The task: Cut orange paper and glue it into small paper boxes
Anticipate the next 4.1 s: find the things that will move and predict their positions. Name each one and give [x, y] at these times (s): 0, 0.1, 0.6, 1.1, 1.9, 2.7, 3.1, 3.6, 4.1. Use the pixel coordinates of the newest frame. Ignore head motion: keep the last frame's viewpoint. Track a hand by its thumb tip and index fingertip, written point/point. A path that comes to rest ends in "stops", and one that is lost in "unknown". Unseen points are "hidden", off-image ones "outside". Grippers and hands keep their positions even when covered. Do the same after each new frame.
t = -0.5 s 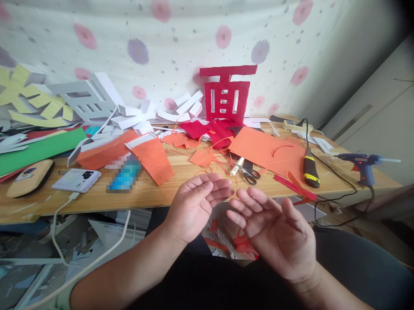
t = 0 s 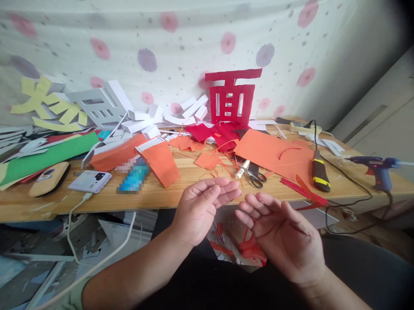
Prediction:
orange paper box with white end: [160, 161] [160, 161] [160, 161] [158, 160] [180, 156] [187, 173] [183, 177] stops
small orange paper square: [208, 160] [208, 160] [208, 160] [208, 160] [208, 160] [217, 155] [226, 149] [186, 172] [185, 170]
left hand: [219, 187]/[228, 182] [221, 188]/[228, 185] [168, 184]/[163, 184] [165, 170]/[145, 155] [183, 163]/[171, 151] [186, 180]/[179, 164] [165, 188]/[151, 175] [153, 165]/[158, 156] [160, 164]/[168, 155]
right hand: [283, 200]/[263, 197] [278, 201]/[264, 199] [253, 217]/[256, 222] unknown

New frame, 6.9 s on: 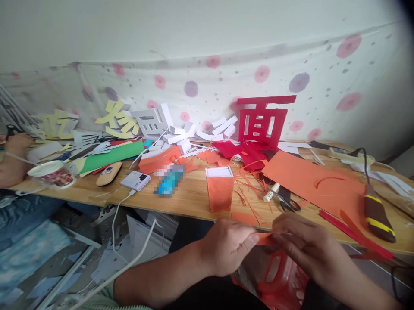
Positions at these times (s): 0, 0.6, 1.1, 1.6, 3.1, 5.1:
orange paper box with white end: [220, 188] [220, 188] [220, 188] [220, 188] [220, 188] [295, 185]
small orange paper square: [264, 239] [254, 217] [262, 238] [261, 253] [238, 248] [296, 208]
left hand: [255, 235]/[247, 251] [242, 223]/[256, 212] [258, 228]/[260, 205] [267, 230]/[262, 234] [254, 235]/[242, 238] [287, 199]/[306, 198]
right hand: [279, 235]/[279, 244] [263, 217]/[267, 215] [273, 237]/[277, 220] [270, 234]/[274, 243] [248, 202]/[249, 201] outside

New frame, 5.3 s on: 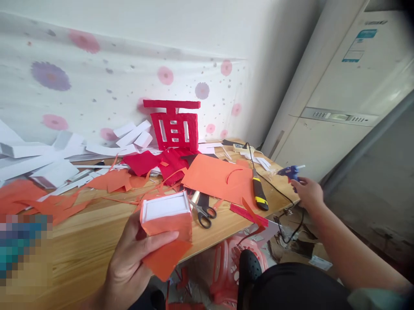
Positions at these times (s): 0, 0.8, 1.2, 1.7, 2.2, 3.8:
orange paper box with white end: [167, 220] [158, 232] [155, 244] [157, 243] [164, 242] [166, 239]
small orange paper square: [168, 257] [170, 268] [170, 279] stops
blue hot glue gun: [284, 178] [237, 220] [227, 224] [228, 224] [235, 228] [249, 227]
left hand: [168, 242]/[178, 233] [152, 252]/[168, 247] [157, 260]/[170, 254] [157, 262]/[170, 254] [155, 261]/[169, 256] [155, 259]/[169, 255]

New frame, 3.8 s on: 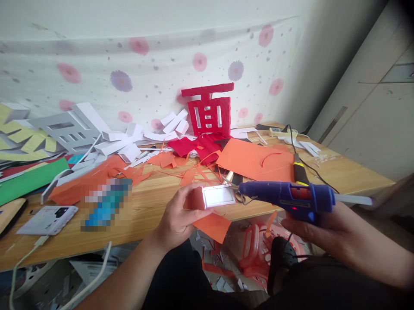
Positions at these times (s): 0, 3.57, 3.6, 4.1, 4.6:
blue hot glue gun: [291, 198] [292, 214] [294, 213] [300, 211] [304, 222]
right hand: [281, 218]/[267, 206] [285, 231]/[271, 213] [285, 231]/[271, 213] [290, 223]/[284, 215] [296, 236]/[286, 228]

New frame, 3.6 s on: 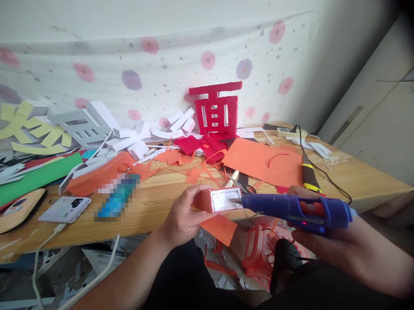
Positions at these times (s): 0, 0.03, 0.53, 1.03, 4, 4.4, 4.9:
orange paper box with white end: [218, 201] [218, 200] [216, 200] [215, 198] [160, 180] [160, 178] [171, 178]
small orange paper square: [221, 229] [221, 229] [218, 227] [217, 226] [163, 200] [173, 191] [228, 167]
blue hot glue gun: [303, 212] [304, 211] [309, 209] [313, 221] hidden hidden [367, 166]
left hand: [208, 212]/[218, 210] [207, 212]/[218, 209] [205, 211]/[217, 211] [204, 210]/[218, 209] [161, 198]/[163, 194] [166, 206]/[163, 193] [177, 184]/[169, 171]
right hand: [293, 230]/[279, 212] [293, 230]/[279, 212] [298, 223]/[292, 214] [304, 236]/[294, 228] [206, 195]/[199, 178] [176, 184]/[186, 190] [235, 170]/[243, 169]

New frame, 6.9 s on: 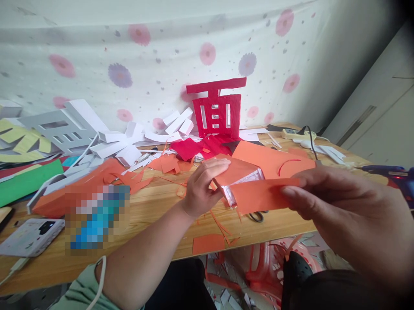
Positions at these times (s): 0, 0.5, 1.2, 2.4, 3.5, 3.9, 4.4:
small orange paper square: [262, 195] [253, 197] [251, 196] [250, 205] [242, 190] stops
left hand: [230, 187]/[231, 168] [232, 190]/[230, 169] [232, 188]/[233, 170] [234, 192]/[237, 174] [228, 181]/[228, 166] [228, 182]/[230, 166] [231, 183]/[231, 169]
right hand: [279, 188]/[285, 194] [271, 194]/[274, 198] [264, 186]/[275, 198] [262, 187]/[266, 177] [245, 207]/[237, 185] [246, 208]/[238, 190] [243, 218]/[239, 191]

